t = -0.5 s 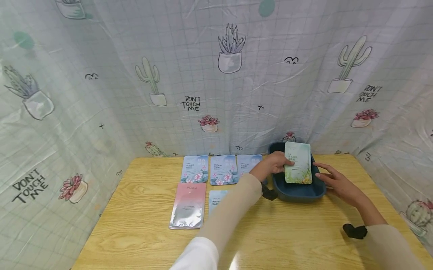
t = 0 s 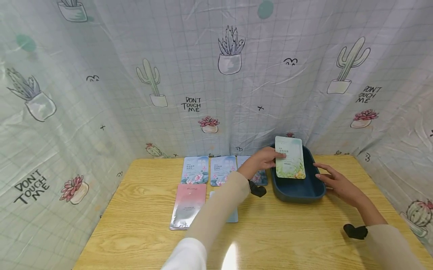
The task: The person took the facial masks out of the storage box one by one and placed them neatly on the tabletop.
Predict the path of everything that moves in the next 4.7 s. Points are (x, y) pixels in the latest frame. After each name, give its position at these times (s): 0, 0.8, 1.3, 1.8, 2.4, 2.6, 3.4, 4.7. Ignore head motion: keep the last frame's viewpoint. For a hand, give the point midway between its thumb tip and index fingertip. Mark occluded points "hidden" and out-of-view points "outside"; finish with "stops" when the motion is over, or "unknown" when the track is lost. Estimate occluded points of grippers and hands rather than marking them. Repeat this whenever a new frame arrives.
green floral facial mask packet: (290, 157) (278, 163) (272, 162) (269, 161) (259, 169) (256, 175) (250, 193) (254, 202)
left hand: (288, 155) (273, 159) (257, 155) (255, 156) (249, 166) (249, 171) (243, 183) (243, 190)

